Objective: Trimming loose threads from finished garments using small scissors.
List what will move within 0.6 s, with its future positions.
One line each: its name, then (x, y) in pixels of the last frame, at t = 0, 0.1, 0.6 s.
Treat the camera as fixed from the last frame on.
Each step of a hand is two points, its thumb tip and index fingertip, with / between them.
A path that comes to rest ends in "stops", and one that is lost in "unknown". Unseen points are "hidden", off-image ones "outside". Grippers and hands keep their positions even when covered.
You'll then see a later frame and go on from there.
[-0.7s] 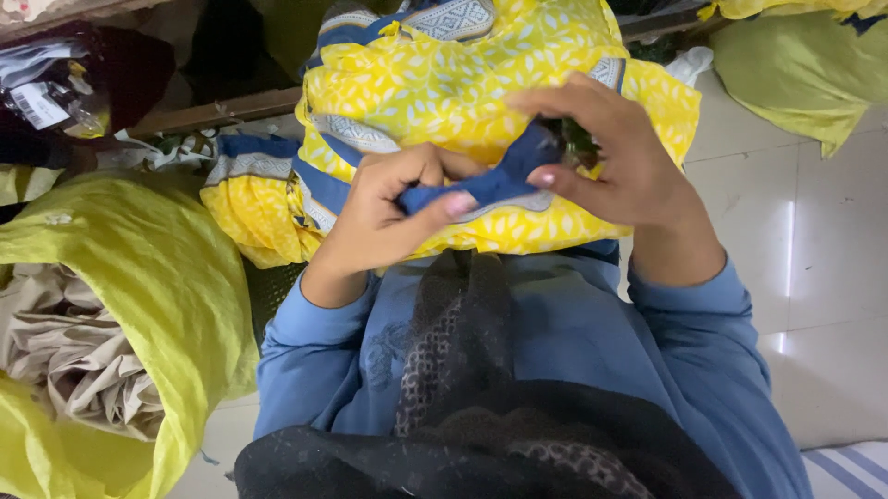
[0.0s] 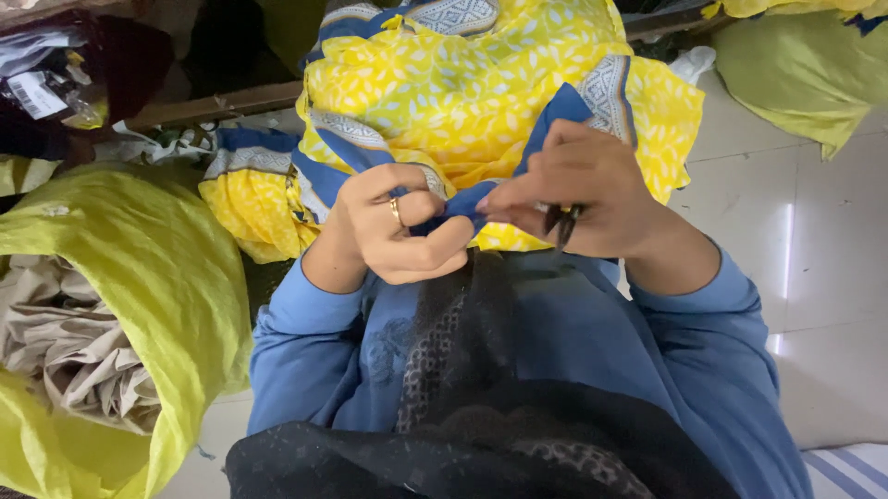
small dark thread scissors: (563, 222) (582, 178) (532, 181)
right hand: (499, 215)/(492, 205) (521, 215)/(510, 166) (531, 190)/(522, 176)

